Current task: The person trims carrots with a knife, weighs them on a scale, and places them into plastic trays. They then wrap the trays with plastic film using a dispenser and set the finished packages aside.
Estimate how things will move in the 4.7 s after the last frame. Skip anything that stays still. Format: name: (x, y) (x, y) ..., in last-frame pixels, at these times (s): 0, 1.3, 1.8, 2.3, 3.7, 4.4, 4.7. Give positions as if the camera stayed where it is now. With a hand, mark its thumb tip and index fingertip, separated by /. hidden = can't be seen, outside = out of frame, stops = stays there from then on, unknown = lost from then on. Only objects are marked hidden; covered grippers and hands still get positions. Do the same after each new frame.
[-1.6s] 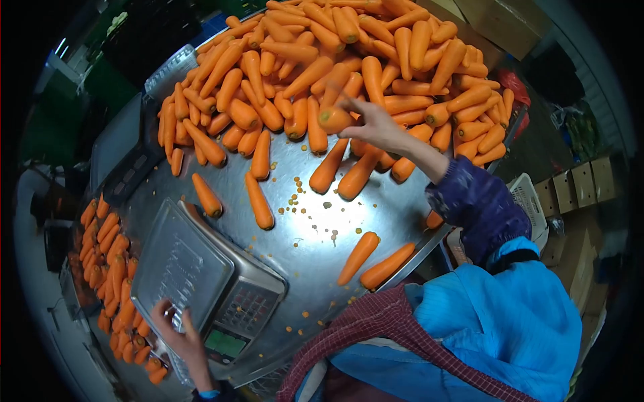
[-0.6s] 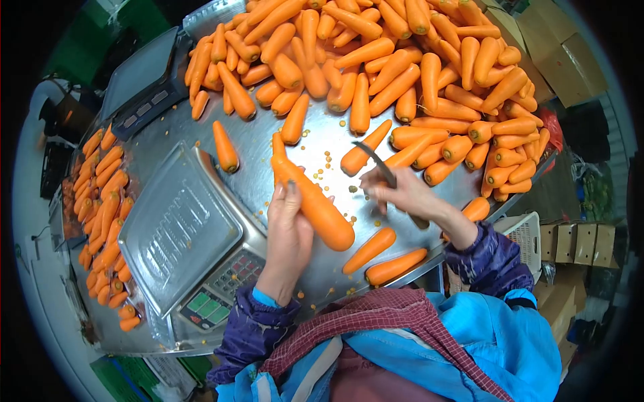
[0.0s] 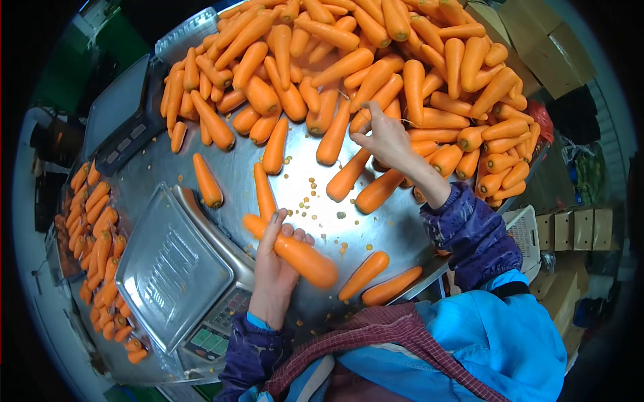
curved knife: (390, 123) (347, 54) (388, 174) (374, 231) (170, 262) (155, 238) (189, 240)
thick orange carrot: (294, 253) (293, 255) (295, 279) (274, 294) (166, 294) (169, 306) (169, 306)
orange carrot: (376, 105) (304, 225) (317, 262) (300, 274) (151, 285) (145, 291) (145, 291)
orange carrot: (372, 83) (323, 71) (360, 195) (345, 226) (186, 277) (163, 288) (163, 288)
left hand: (275, 216)/(284, 212) (271, 227)/(287, 202) (272, 255)/(296, 211) (231, 258)/(285, 247) (166, 316)/(141, 291) (144, 334)/(136, 321) (154, 325)/(152, 314)
right hand: (352, 137)/(360, 112) (330, 84)/(331, 66) (365, 167)/(351, 182) (352, 194)/(335, 205) (178, 302)/(174, 268) (157, 263)/(158, 242) (187, 261)/(191, 245)

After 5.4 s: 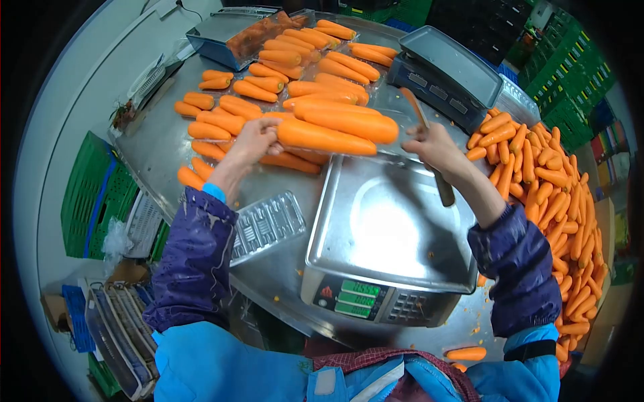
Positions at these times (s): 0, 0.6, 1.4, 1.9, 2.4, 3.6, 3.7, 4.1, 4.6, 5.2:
curved knife: (427, 141) (384, 114) (486, 313) (516, 318) (543, 246) (559, 243) (555, 261) (545, 271) (560, 232) (570, 302)
thick orange carrot: (324, 139) (291, 113) stops
orange carrot: (330, 109) (301, 95) hidden hidden hidden hidden hidden hidden hidden hidden
orange carrot: (350, 123) (314, 103) stops
orange carrot: hidden hidden hidden hidden hidden (514, 290) (507, 287) (505, 281) (516, 266) (519, 325)
long orange carrot: hidden hidden hidden hidden hidden (555, 237) (554, 241) (506, 276) (519, 266) (526, 329)
orange carrot: hidden hidden hidden hidden hidden hidden hidden hidden (544, 240) (552, 305)
clear plastic tray: (337, 129) (303, 106) stops
clear plastic tray: (264, 227) (264, 227) (260, 219) (258, 215) (364, 210) (399, 226) stops
left hand: (278, 131)/(283, 123) (246, 126)/(246, 122) (246, 247)/(248, 246) (247, 256)/(242, 245) (349, 261)/(348, 248) (526, 295)/(522, 286) (523, 285)/(517, 280) (527, 271)/(516, 260) (532, 281)/(530, 260) (526, 342)/(541, 323)
right hand: (404, 146)/(410, 136) (365, 119)/(371, 113) (475, 317)/(470, 307) (510, 316)/(508, 309) (534, 254)/(543, 254) (549, 243)/(558, 244) (552, 250)/(555, 247) (541, 272)/(535, 263) (549, 231)/(555, 221) (560, 312)/(556, 297)

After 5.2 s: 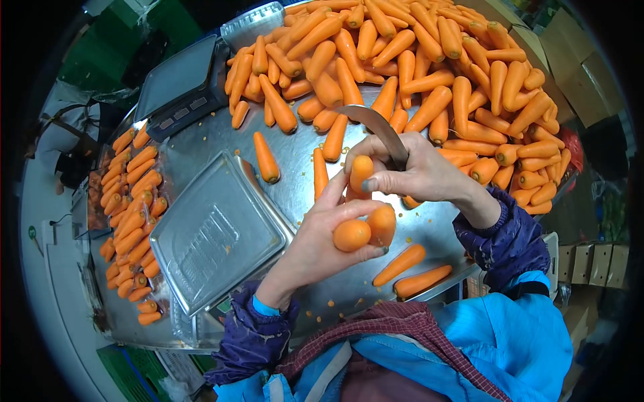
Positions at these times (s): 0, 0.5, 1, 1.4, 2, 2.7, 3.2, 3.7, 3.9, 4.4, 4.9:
curved knife: (390, 141) (428, 176) (336, 224) (386, 163) (277, 186) (281, 198) (242, 242) (270, 198) (281, 201) (250, 221) (208, 157)
orange carrot: (351, 234) (295, 235) (279, 244) (256, 252) (261, 252) (178, 257) (198, 272) (194, 276) (194, 276) (194, 276) (164, 217)
long orange carrot: (380, 223) (325, 195) (310, 194) (267, 175) (266, 187) (237, 209) (208, 240) (209, 249) (209, 249) (210, 249) (179, 188)
orange carrot: (360, 176) (278, 198) (259, 208) (234, 220) (242, 220) (175, 243) (181, 254) (178, 257) (178, 257) (183, 251) (155, 192)
clear plastic tray: (211, 249) (211, 249) (211, 249) (211, 249) (211, 249) (211, 249) (211, 249) (211, 249) (211, 249) (203, 253) (171, 196)
left hand: (376, 250)/(379, 206) (247, 196)/(280, 178) (226, 220)/(261, 197) (208, 232)/(239, 205) (209, 232)/(242, 205) (181, 263)/(164, 249) (191, 281)/(166, 259) (152, 300)/(138, 288) (156, 299)/(143, 287) (176, 291)/(175, 280) (149, 235)/(148, 228)
right hand: (365, 182)/(352, 162) (401, 179)/(388, 176) (346, 212)/(327, 193) (380, 174)/(365, 154) (251, 217)/(260, 179) (256, 183)/(260, 201) (211, 223)/(220, 232) (248, 208)/(251, 196) (259, 208)/(262, 201) (240, 236)/(242, 220) (205, 175)/(202, 164)

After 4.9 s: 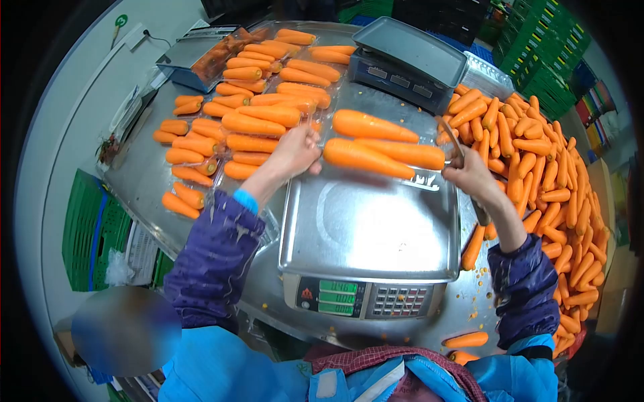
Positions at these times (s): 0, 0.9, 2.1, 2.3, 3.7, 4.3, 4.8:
curved knife: (461, 166) (452, 134) (495, 303) (499, 292) (511, 273) (481, 169) (503, 181)
orange carrot: (366, 160) (371, 126) stops
long orange carrot: (404, 153) (396, 123) stops
orange carrot: (372, 127) (374, 107) stops
tapered orange carrot: (455, 187) (455, 187) (455, 187) (455, 187) (461, 242) (445, 252) (448, 254)
thick orange carrot: hidden hidden (519, 187) (519, 187) (519, 187) (519, 187) (515, 174)
clear plastic tray: (382, 148) (382, 122) stops
clear plastic tray: (266, 229) hidden (236, 238) (239, 240) (405, 227) stops
left hand: (315, 151)/(317, 143) (346, 118)/(348, 101) (229, 262)/(228, 263) (224, 264)/(223, 263) (496, 239)/(492, 229) (479, 241)/(476, 233) (477, 238)/(475, 234)
right hand: (444, 173)/(444, 161) (444, 139)/(442, 135) (485, 303)/(481, 296) (490, 290)/(486, 283) (496, 283)/(498, 246) (480, 179)/(488, 175) (507, 150)/(512, 147)

